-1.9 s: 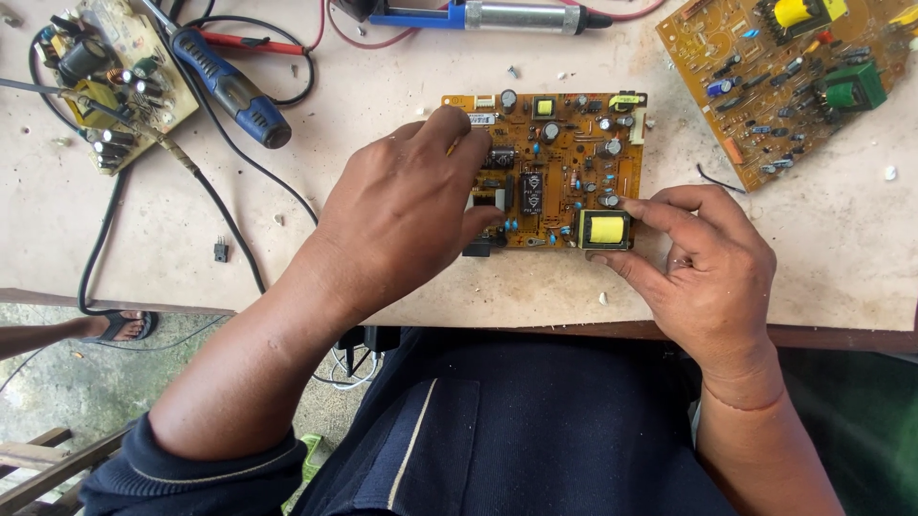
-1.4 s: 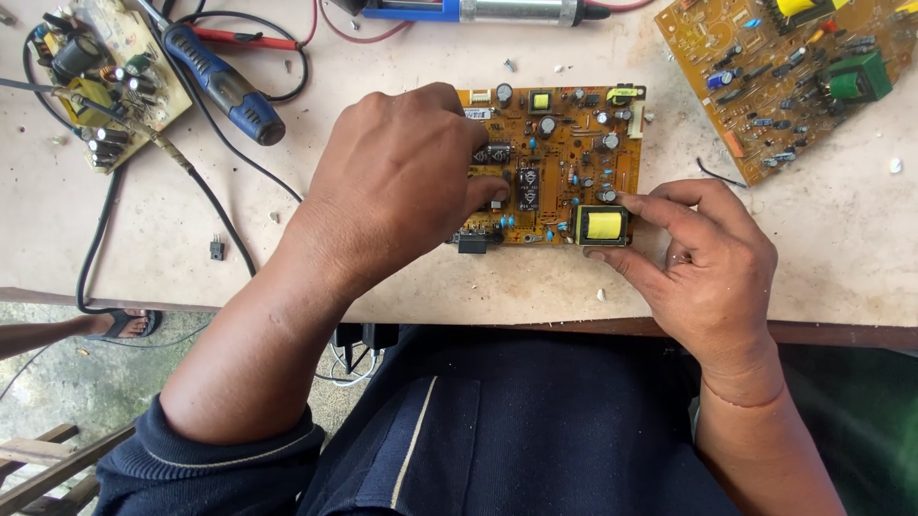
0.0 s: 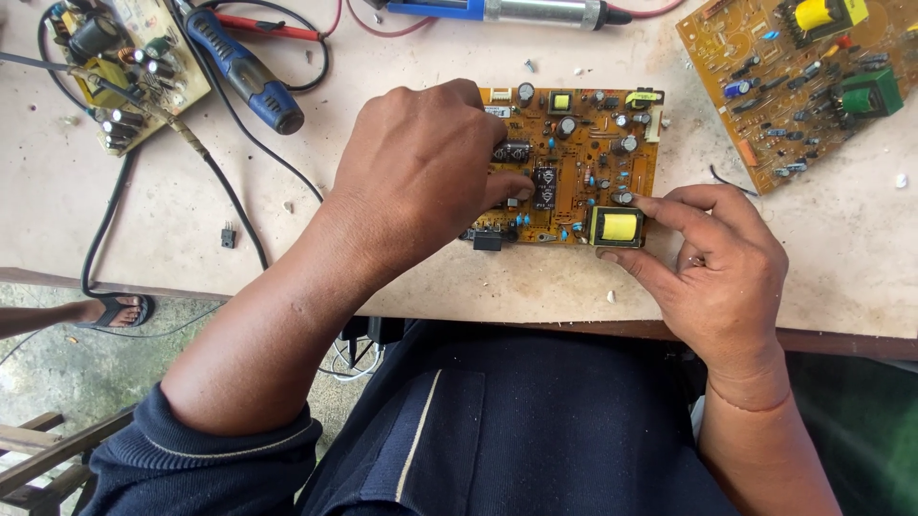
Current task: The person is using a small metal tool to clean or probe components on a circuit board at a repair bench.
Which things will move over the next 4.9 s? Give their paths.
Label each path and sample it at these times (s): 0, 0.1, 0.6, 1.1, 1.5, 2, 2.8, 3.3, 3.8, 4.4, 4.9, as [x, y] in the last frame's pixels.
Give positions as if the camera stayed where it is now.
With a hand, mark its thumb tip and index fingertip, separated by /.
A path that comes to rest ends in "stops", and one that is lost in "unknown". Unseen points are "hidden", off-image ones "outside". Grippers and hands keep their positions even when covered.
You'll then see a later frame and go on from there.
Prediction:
thin silver metal tool: hidden hidden hidden hidden [763, 237] [560, 204] [540, 183] [524, 151] [520, 176] [600, 239] [569, 241]
left hand: [527, 189]/[480, 149] [521, 183]/[489, 139] [474, 217]/[482, 187] [448, 210]/[484, 209] [479, 220]/[481, 172] [478, 208]/[479, 167] [479, 208]/[479, 167] [483, 208]/[480, 168] [479, 209]/[479, 171] [444, 222]/[497, 205] [482, 217]/[484, 156]
right hand: [611, 243]/[645, 200] [611, 242]/[647, 200] [610, 245]/[642, 199] [613, 246]/[645, 201] [735, 252]/[701, 219] [535, 213]/[546, 189] [520, 188]/[536, 173] [508, 155]/[514, 138] [508, 180]/[504, 143] [590, 235]/[602, 219] [579, 211]/[532, 173]

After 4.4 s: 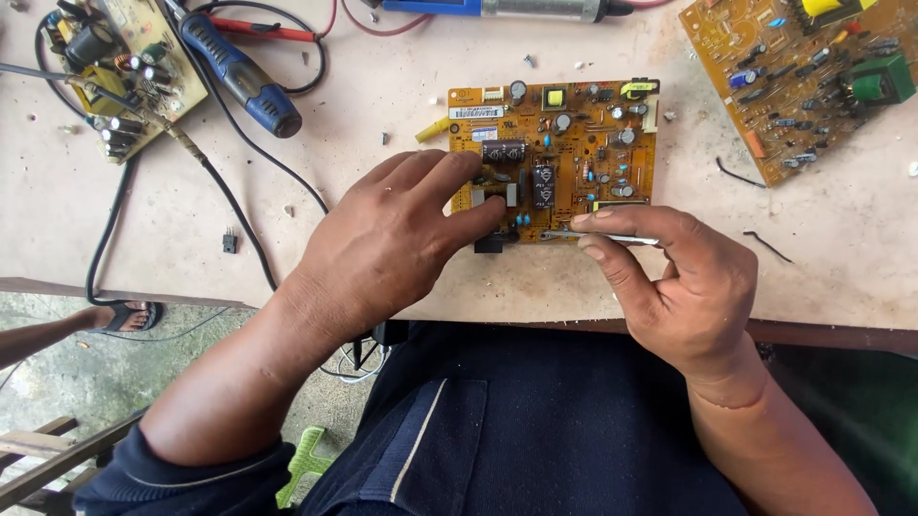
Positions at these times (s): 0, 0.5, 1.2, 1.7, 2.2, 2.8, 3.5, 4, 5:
thin silver metal tool: [600, 238] [567, 241] [521, 246] [514, 244] [498, 238] [514, 220] [521, 215] [562, 223] [586, 239]
left hand: [440, 224]/[493, 206] [479, 218]/[478, 156] [474, 212]/[474, 188] [477, 213]/[468, 192] [479, 209]/[472, 193] [475, 214]/[471, 191] [467, 206]/[466, 197] [463, 199]/[481, 199] [488, 200]/[484, 202]
right hand: [589, 234]/[601, 218] [577, 210]/[527, 173] [525, 261]/[522, 254] [520, 264]/[514, 264] [502, 270]/[494, 258] [512, 244]/[514, 233] [520, 233]/[519, 224] [553, 225]/[572, 216] [597, 246]/[612, 250]

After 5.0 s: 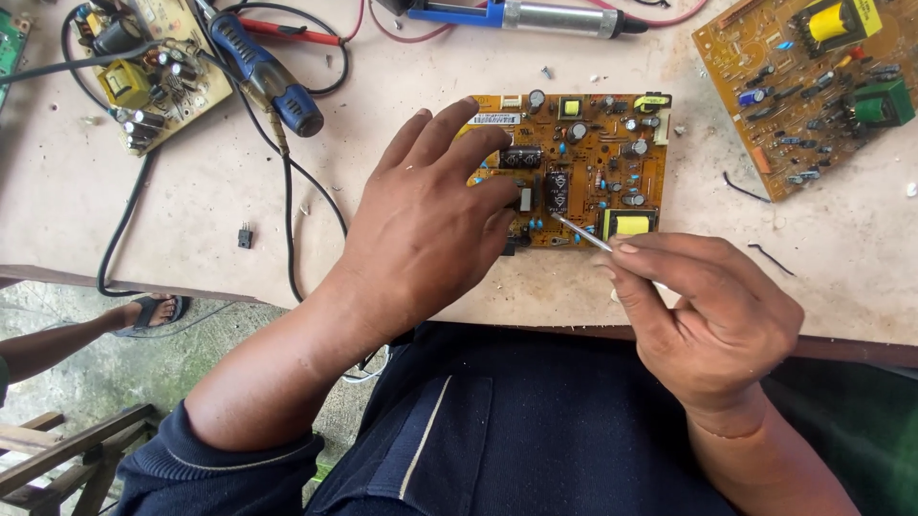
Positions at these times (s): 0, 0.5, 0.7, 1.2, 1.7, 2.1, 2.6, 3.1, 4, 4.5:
orange circuit board with yellow transformers and barcode label: [565, 172] [565, 172] [565, 172] [565, 172] [570, 184] [607, 177] [603, 174] [614, 178] [606, 172] [606, 169]
thin silver metal tool: [600, 244] [645, 254] [673, 252] [733, 247] [764, 229] [788, 214] [681, 260] [683, 267] [644, 284] [646, 279]
left hand: [505, 203]/[500, 205] [505, 196]/[512, 194] [502, 199]/[511, 199] [499, 274]/[480, 170] [535, 285]/[511, 201] [611, 300]/[560, 226] [586, 296]/[565, 237] [597, 286]/[591, 188] [590, 288]/[575, 195] [594, 284]/[573, 194]
right hand: [610, 250]/[626, 255] [655, 263]/[687, 269] [679, 258]/[714, 273] [698, 236]/[709, 182] [652, 252]/[672, 183] [716, 221]/[752, 165] [664, 254]/[689, 244] [638, 252]/[644, 244] [613, 264]/[614, 265] [613, 259]/[620, 261]

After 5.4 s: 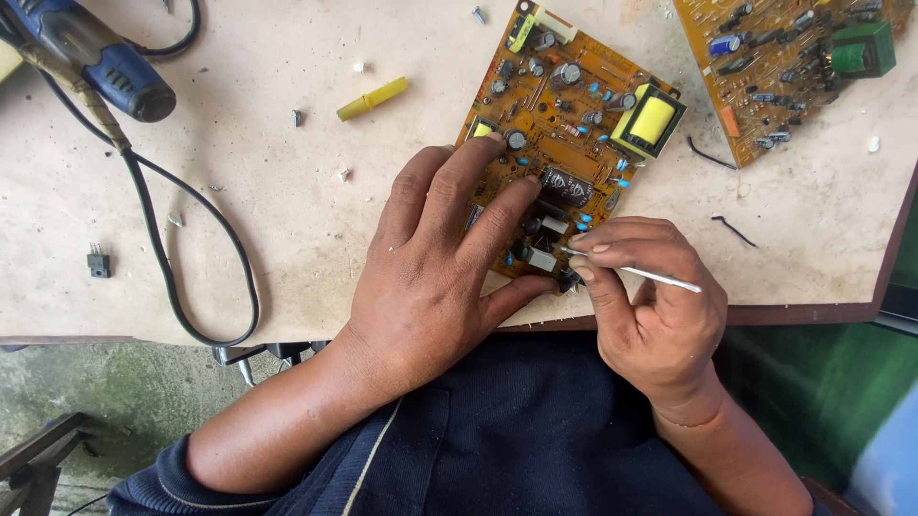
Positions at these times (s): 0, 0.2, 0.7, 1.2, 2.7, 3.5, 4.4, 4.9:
thin silver metal tool: [631, 269] [620, 270] [627, 265] [619, 278] [622, 276] [617, 281] [610, 267] [622, 268]
right hand: [587, 257]/[600, 257] [579, 258]/[593, 259] [584, 259]/[597, 256] [584, 265]/[588, 266] [587, 253]/[586, 262] [583, 261]/[588, 267] [574, 254]/[581, 255] [582, 253]/[595, 252]

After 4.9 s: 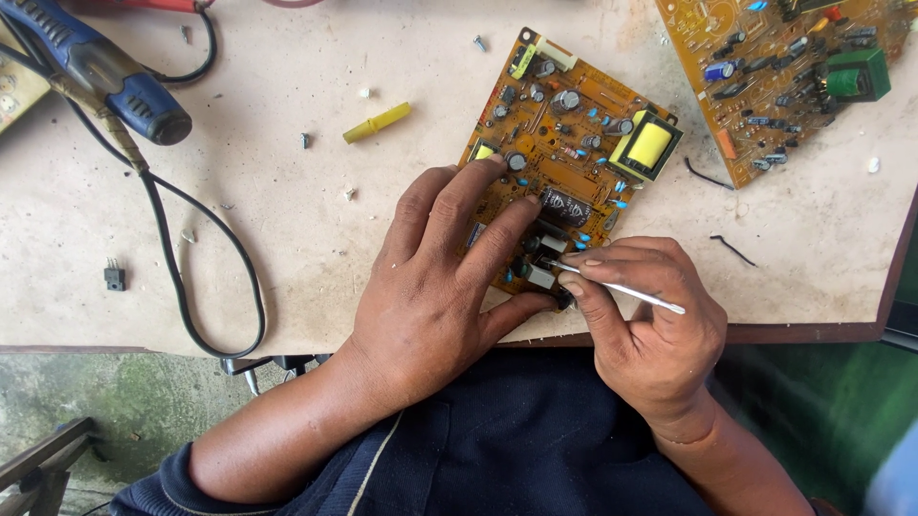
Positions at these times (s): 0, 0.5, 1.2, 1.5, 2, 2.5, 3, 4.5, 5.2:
right hand: [578, 272]/[591, 271] [571, 273]/[581, 275] [572, 275]/[582, 276] [567, 274]/[579, 276] [566, 273]/[579, 277] [568, 273]/[580, 277] [571, 275]/[584, 274] [576, 282]/[580, 282] [576, 282]/[576, 283]

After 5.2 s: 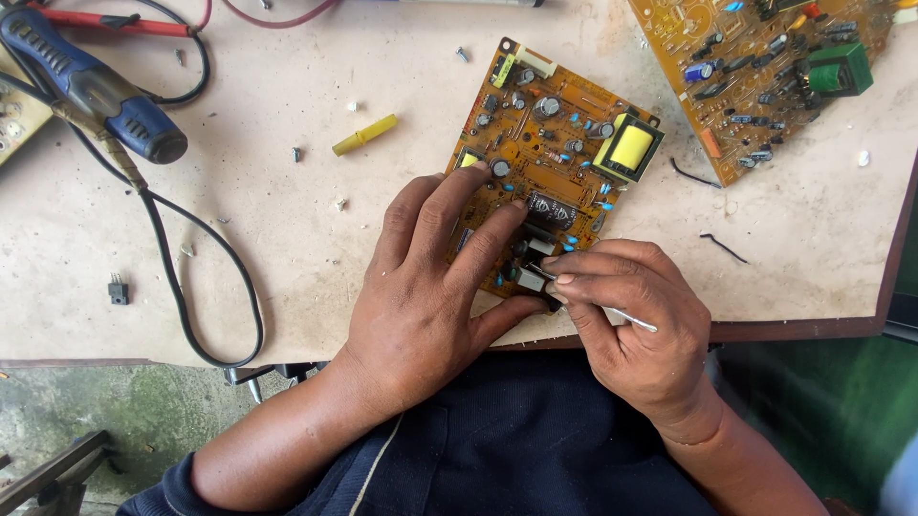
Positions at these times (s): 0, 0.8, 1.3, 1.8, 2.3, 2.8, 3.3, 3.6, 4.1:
thin silver metal tool: [597, 301] [595, 293] [622, 294] [610, 281] [583, 274] [582, 274] [574, 270] [574, 274] [585, 279]
right hand: [562, 283]/[562, 284] [557, 278]/[562, 276] [579, 285]/[595, 266] [587, 279]/[574, 264] [573, 274]/[562, 262] [574, 273]/[558, 262] [563, 266]/[551, 262] [560, 269]/[551, 263] [569, 280]/[562, 271]

